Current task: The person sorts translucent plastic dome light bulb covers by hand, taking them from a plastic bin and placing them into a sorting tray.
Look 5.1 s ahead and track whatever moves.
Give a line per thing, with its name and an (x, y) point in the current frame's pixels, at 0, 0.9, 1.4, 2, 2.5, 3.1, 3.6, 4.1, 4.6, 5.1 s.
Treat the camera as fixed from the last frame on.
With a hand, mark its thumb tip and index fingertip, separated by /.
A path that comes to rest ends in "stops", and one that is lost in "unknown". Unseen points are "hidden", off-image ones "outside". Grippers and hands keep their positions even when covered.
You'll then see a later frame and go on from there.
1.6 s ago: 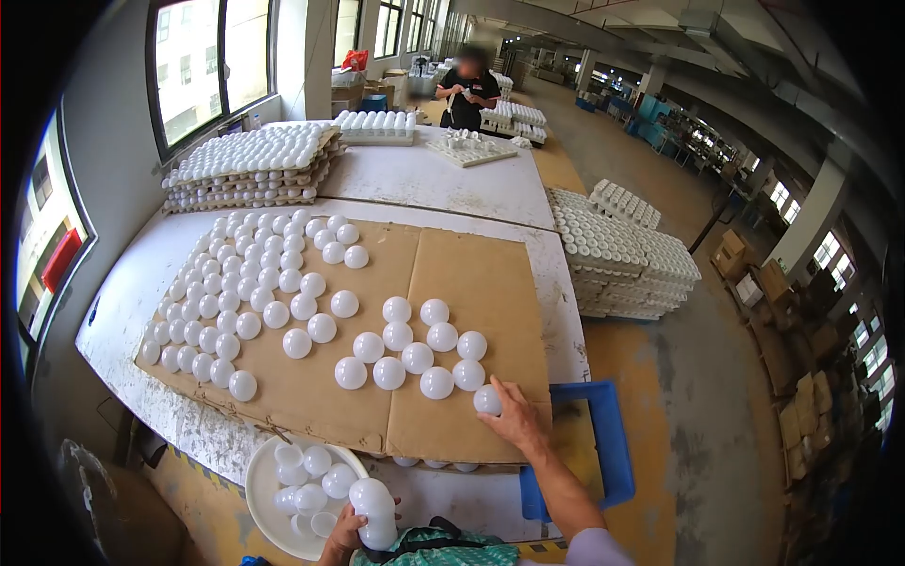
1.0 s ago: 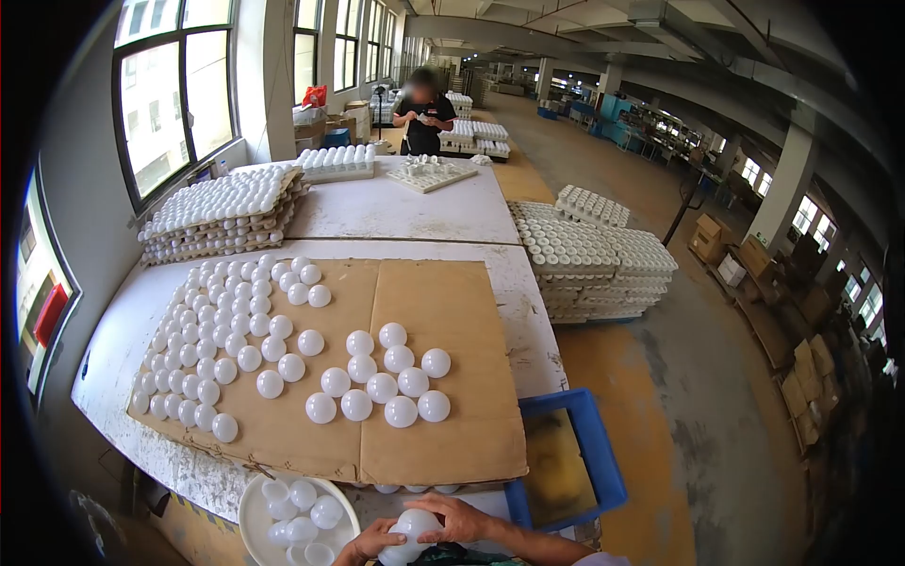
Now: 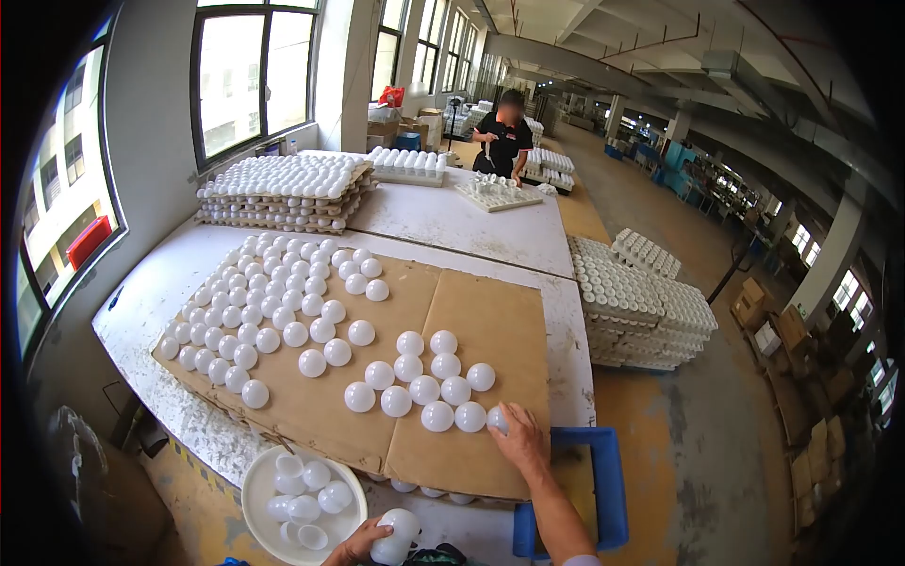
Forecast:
white dome bulb cover: (499, 419) (473, 390) stops
white dome bulb cover: (400, 526) hidden hidden (498, 383) stops
white dome bulb cover: hidden hidden hidden hidden (448, 529) (471, 521) (562, 505) (513, 433) (493, 406) (493, 406)

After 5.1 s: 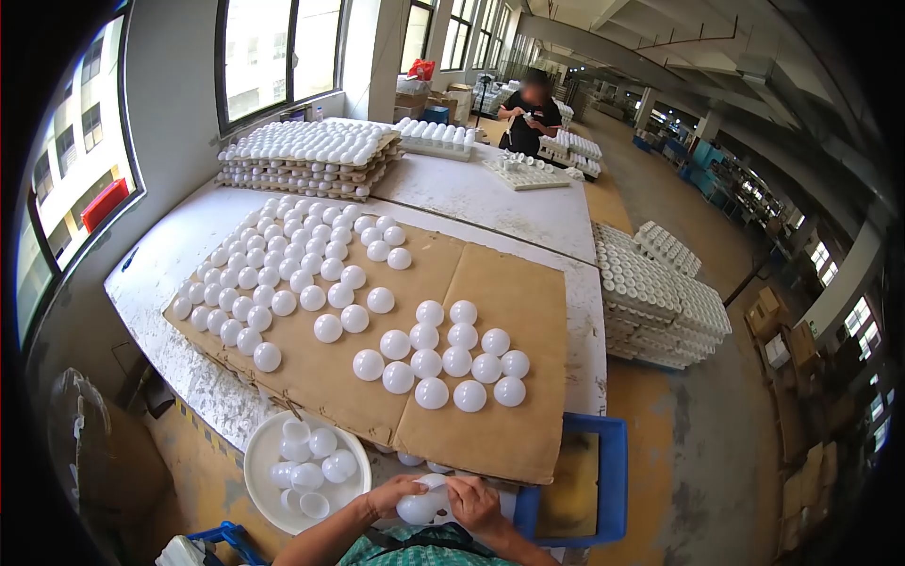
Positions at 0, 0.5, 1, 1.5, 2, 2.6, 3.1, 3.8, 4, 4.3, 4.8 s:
white dome bulb cover: (433, 492) (432, 487) (480, 514) (588, 454) (512, 401) stops
white dome bulb cover: hidden hidden hidden hidden hidden (465, 502) (465, 430) (424, 416) (432, 451) (435, 489) (452, 504)
left hand: (426, 487)/(444, 484) (425, 493)/(435, 486) (456, 525)/(464, 499) (439, 511)/(446, 491) (419, 490)/(432, 488) (444, 498)/(450, 496) (467, 506)/(479, 507) (414, 485)/(416, 481) (418, 482)/(407, 451) (421, 493)/(430, 490) (437, 501)/(441, 501)
right hand: (448, 486)/(450, 480) (456, 490)/(461, 472) (491, 526)/(496, 497) (586, 461)/(608, 447) (516, 422)/(531, 397) (483, 515)/(484, 490) (549, 490)/(553, 472) (434, 439)/(437, 419) (452, 458)/(457, 452) (459, 487)/(446, 492) (457, 529)/(457, 494)

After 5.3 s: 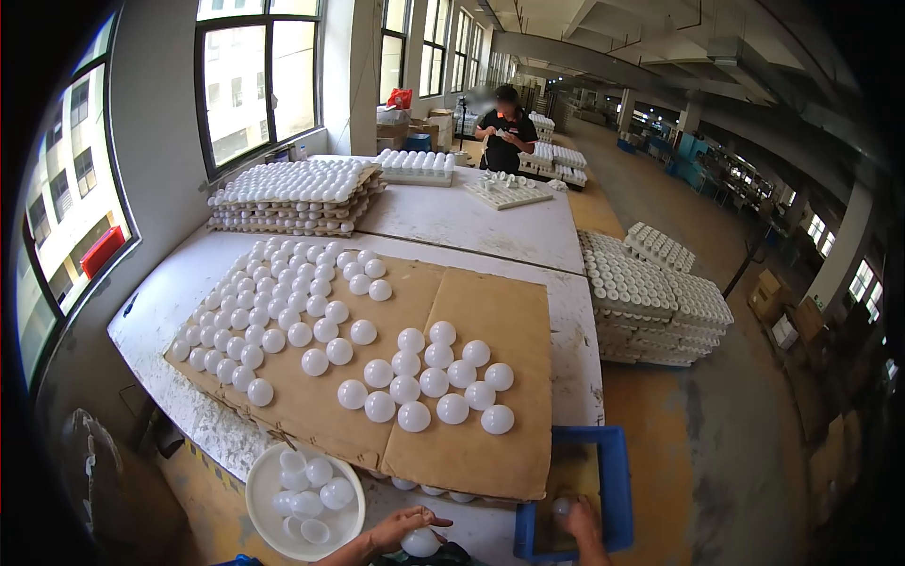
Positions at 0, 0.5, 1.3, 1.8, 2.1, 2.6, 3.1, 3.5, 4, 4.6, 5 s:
white dome bulb cover: (563, 508) (512, 429) (498, 376) (498, 376) (498, 376) (498, 376) (498, 376) (498, 376) hidden hidden hidden
white dome bulb cover: hidden hidden (458, 509) (569, 492) (518, 435) (486, 399) stops
white dome bulb cover: (420, 541) (403, 535) (414, 493) (406, 509) (394, 513) (403, 519) (569, 515) (548, 468) (476, 435) (460, 422) (460, 422)
white dome bulb cover: hidden hidden hidden hidden hidden hidden hidden hidden (282, 491) (390, 505) (417, 529)
left hand: (428, 516)/(435, 521) (399, 514)/(411, 510) (405, 480)/(421, 483) (397, 495)/(410, 498) (383, 497)/(398, 499) (391, 501)/(415, 504) (306, 515)/(288, 491) (298, 510)/(296, 491) (276, 493)/(276, 485) (390, 503)/(402, 510) (408, 528)/(420, 532)
right hand: (555, 515)/(570, 497) (504, 442)/(518, 415) (441, 521)/(458, 490) (559, 501)/(580, 480) (509, 444)/(523, 418) (405, 534)/(395, 506) (561, 520)/(577, 504) (539, 479)/(560, 458) (460, 440)/(481, 399) (381, 515)/(377, 485) (406, 552)/(404, 504)

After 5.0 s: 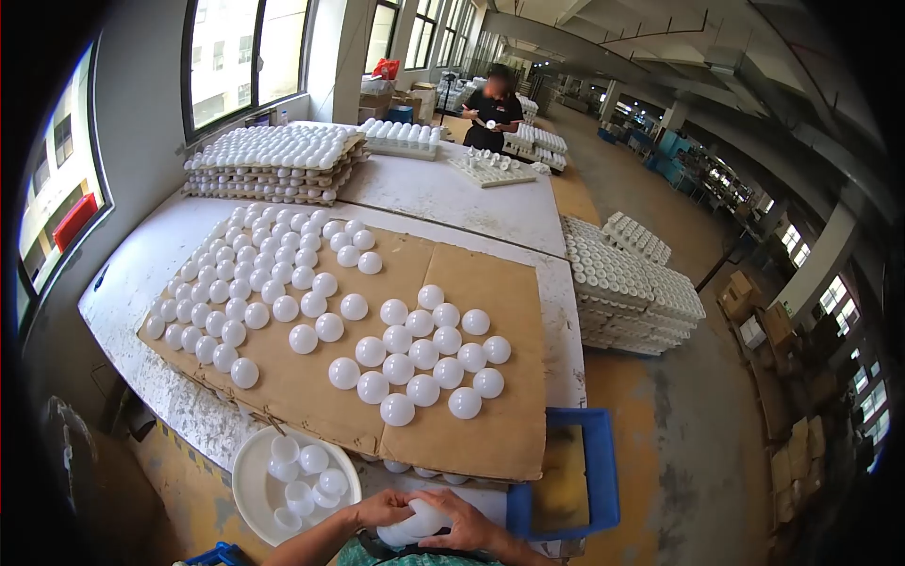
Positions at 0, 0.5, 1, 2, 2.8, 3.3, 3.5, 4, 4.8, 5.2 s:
white dome bulb cover: (426, 515) (491, 509) (558, 492) (490, 408) (487, 401) stops
white dome bulb cover: hidden (416, 521) (405, 512) (394, 516) (532, 469) (546, 441) (496, 433) (492, 426) stops
white dome bulb cover: hidden hidden hidden hidden (426, 519) (424, 518) (418, 523) (430, 501) (550, 475) (567, 459)
white dome bulb cover: (394, 532) (396, 531) (392, 534) (383, 538) hidden hidden hidden (412, 524) (421, 527) (408, 524)
left hand: (415, 514)/(426, 517) (418, 516)/(430, 515) (405, 507)/(414, 507) (391, 506)/(403, 505) (432, 503)/(441, 499) (428, 504)/(438, 500) (422, 507)/(431, 499) (415, 490)/(430, 490) (430, 500)/(444, 508) (415, 499)/(427, 507)
right hand: (421, 540)/(416, 492) (476, 529)/(478, 490) (549, 499)/(565, 487) (490, 420)/(501, 389) (516, 486)/(542, 458) (536, 452)/(554, 427) (488, 445)/(501, 417) (440, 519)/(444, 508) (540, 491)/(564, 463) (555, 474)/(576, 451)

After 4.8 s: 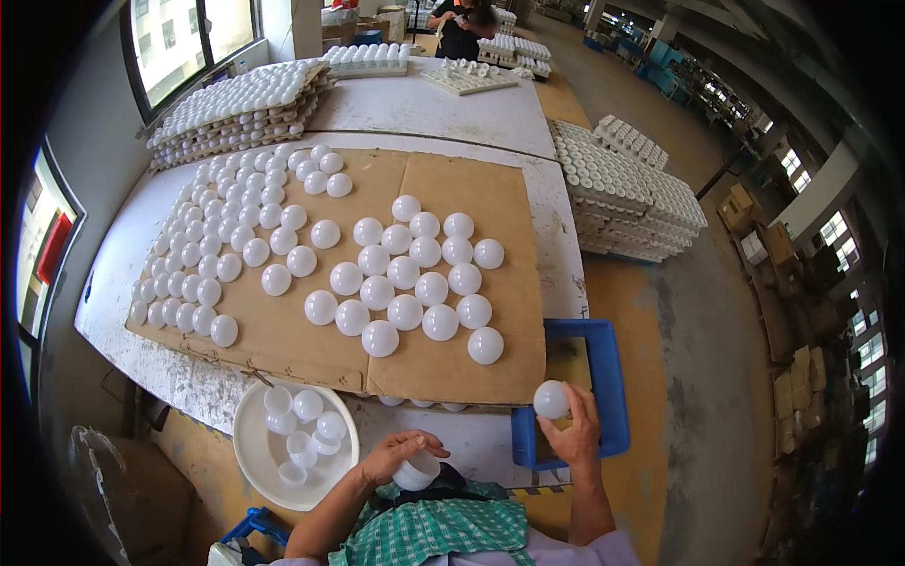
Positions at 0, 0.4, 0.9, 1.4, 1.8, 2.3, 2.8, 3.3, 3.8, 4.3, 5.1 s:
white dome bulb cover: (552, 400) (570, 380) (413, 360) hidden hidden hidden hidden hidden hidden hidden hidden
left hand: (422, 439)/(439, 445) (407, 438)/(422, 445) (394, 425)/(383, 398) (321, 371)/(299, 339) (286, 363)/(264, 341) (274, 363)/(250, 348) stops
right hand: (542, 418)/(567, 386) (558, 397)/(579, 370) (425, 382)/(425, 326) (342, 359)/(331, 309) (300, 357)/(281, 312) (259, 309)/(254, 266) (243, 304)/(235, 265) (270, 278)/(273, 236) (314, 202)/(326, 176) (301, 204)/(314, 177) (249, 259)/(245, 237)

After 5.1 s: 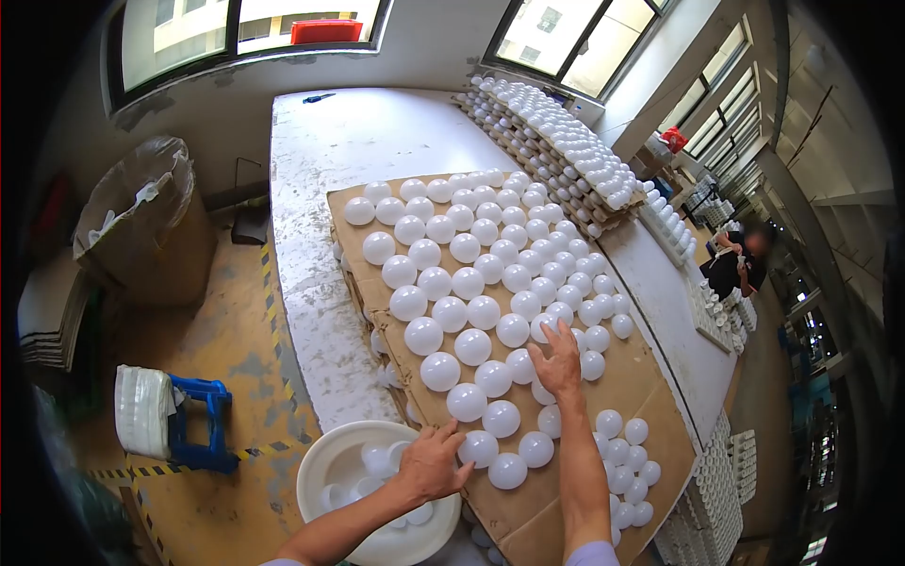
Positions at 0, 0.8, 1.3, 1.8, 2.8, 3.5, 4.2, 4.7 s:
left hand: (469, 466)/(463, 438) (466, 463)/(461, 437) (468, 464)/(463, 437) (468, 465)/(463, 436) (469, 465)/(466, 440) (471, 497)/(466, 476) (478, 529)/(475, 509) (501, 545)/(505, 528)
right hand: (528, 350)/(541, 325) (539, 321)/(547, 299) (543, 328)/(553, 313) (557, 369)/(574, 355) (538, 409)/(556, 389) (586, 503)/(624, 476) (559, 444)/(576, 413) (657, 420)/(682, 400)

